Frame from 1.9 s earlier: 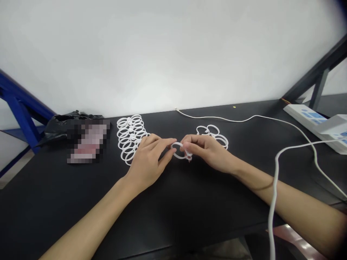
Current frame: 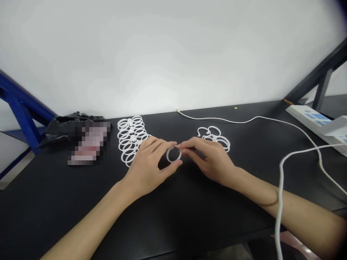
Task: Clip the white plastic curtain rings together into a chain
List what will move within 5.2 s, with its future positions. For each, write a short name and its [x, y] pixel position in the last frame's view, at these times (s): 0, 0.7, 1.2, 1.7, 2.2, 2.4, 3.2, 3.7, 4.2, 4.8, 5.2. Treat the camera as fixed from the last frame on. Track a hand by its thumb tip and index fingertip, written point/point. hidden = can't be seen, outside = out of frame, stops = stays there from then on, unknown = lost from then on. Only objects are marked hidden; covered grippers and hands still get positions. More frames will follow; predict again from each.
white plastic curtain ring: [173, 155] [123, 127] [124, 125] [123, 124] [123, 124] [123, 124] [123, 124] [123, 124] [123, 124] hidden hidden
white plastic curtain ring: hidden hidden hidden hidden [182, 144] [179, 146] [169, 144] [174, 150] [175, 150] [124, 136] [124, 139]
white plastic curtain ring: hidden hidden hidden hidden [187, 148] [185, 149] [188, 145] [190, 143] stops
left hand: [179, 159]/[177, 145] [129, 129]/[119, 126] [124, 127]/[118, 125] [107, 123]/[112, 121] [159, 145]/[163, 142] [164, 149]/[166, 145] [167, 149]/[167, 151] [175, 157]/[174, 158] [176, 159]/[177, 157] [132, 136]/[129, 138] [134, 141]/[130, 143]
right hand: [184, 151]/[178, 149] [184, 149]/[180, 143] [208, 122]/[207, 120] [199, 136]/[203, 137] [188, 143]/[187, 146] [182, 156]/[185, 145] [188, 154]/[190, 154] [183, 153]/[176, 144] [185, 149]/[181, 149] [192, 137]/[190, 129] [195, 137]/[196, 131]

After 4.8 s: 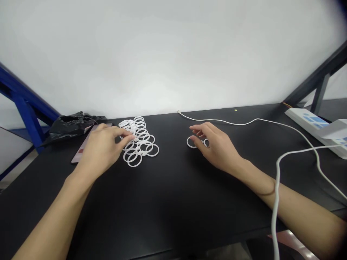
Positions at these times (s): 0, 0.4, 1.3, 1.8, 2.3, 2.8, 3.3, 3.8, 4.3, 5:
white plastic curtain ring: [192, 142] [192, 142] [185, 137] [173, 152] [175, 156] [175, 154] [131, 149] [130, 146] hidden hidden
white plastic curtain ring: [224, 144] [224, 144] [224, 144] [224, 144] [224, 144] [224, 144] hidden hidden hidden [218, 150]
left hand: [135, 136]/[132, 137] [136, 141]/[132, 142] [168, 154]/[170, 151] [176, 161]/[175, 161] [178, 164]/[177, 164] [177, 161]/[178, 162] [132, 152]/[136, 151] [132, 156]/[136, 152] [133, 156]/[135, 155] [138, 157]/[141, 156]
right hand: [193, 138]/[190, 130] [195, 137]/[197, 131] [193, 141]/[194, 139] [184, 154]/[181, 148] [185, 155]/[178, 152] [185, 152]/[181, 152] [203, 130]/[203, 124] [211, 131]/[212, 128] [212, 135]/[209, 135] [205, 133]/[205, 135]

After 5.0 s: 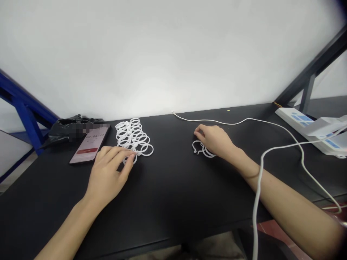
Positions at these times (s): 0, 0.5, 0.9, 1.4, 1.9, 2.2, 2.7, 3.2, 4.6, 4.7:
white plastic curtain ring: [208, 149] [205, 150] [197, 152] [187, 153] [184, 150] [182, 146] [172, 141] [174, 141] [166, 140] [164, 141]
white plastic curtain ring: hidden hidden [193, 145] [185, 146] [185, 146] [188, 147] [180, 150] [184, 147] stops
left hand: [131, 156]/[134, 156] [185, 169]/[186, 169] [188, 164]/[194, 155] [185, 163]/[184, 160] [181, 158]/[181, 158] [178, 152]/[178, 154] [170, 142]/[172, 149] [171, 144]/[175, 147] [170, 147]/[170, 148] [170, 147]/[170, 149]
right hand: [196, 133]/[197, 134] [190, 132]/[196, 136] [192, 128]/[194, 138] [184, 136]/[185, 144] [182, 138]/[182, 143] [184, 132]/[182, 139] [180, 144]/[176, 140] [181, 139]/[177, 133] [174, 143]/[175, 148] [170, 146]/[173, 148]

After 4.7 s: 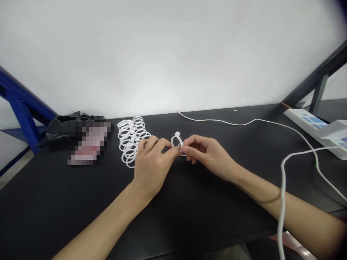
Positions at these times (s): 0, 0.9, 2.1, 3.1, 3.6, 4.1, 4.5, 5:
white plastic curtain ring: [177, 144] [135, 119] [136, 120] [136, 120] [136, 120] [136, 120] hidden hidden
white plastic curtain ring: [188, 147] [188, 147] [182, 150] [174, 143] [173, 139] [160, 123] [143, 126] hidden
white plastic curtain ring: [185, 153] [185, 153] [184, 157] [194, 150] stops
left hand: [179, 149]/[178, 152] [188, 164]/[189, 160] [180, 158]/[180, 158] [176, 148]/[175, 152] [174, 145]/[175, 146] [183, 156]/[184, 158] [186, 161]/[184, 164] [183, 157]/[181, 160]
right hand: [180, 149]/[181, 151] [139, 119]/[140, 121] [181, 145]/[184, 147] [182, 142]/[176, 141] [177, 140]/[177, 144] [157, 128]/[159, 128] [139, 127]/[138, 129] [179, 130]/[180, 132]

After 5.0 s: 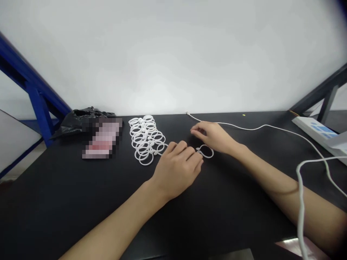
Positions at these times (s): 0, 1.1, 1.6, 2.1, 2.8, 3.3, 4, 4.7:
white plastic curtain ring: [206, 151] [188, 157] [188, 153] [189, 151] [159, 136] [156, 135] [156, 135] hidden
left hand: [200, 158]/[197, 161] [187, 148]/[187, 152] [189, 147]/[187, 146] [196, 151]/[190, 143] [214, 179]/[205, 180] [211, 175]/[202, 177] [206, 170]/[202, 175] unknown
right hand: [193, 132]/[192, 134] [198, 150]/[190, 147] [197, 149]/[191, 147] [199, 146]/[194, 143] [169, 135]/[165, 134] [162, 130]/[162, 132] [189, 141]/[187, 137] [189, 142]/[187, 137]

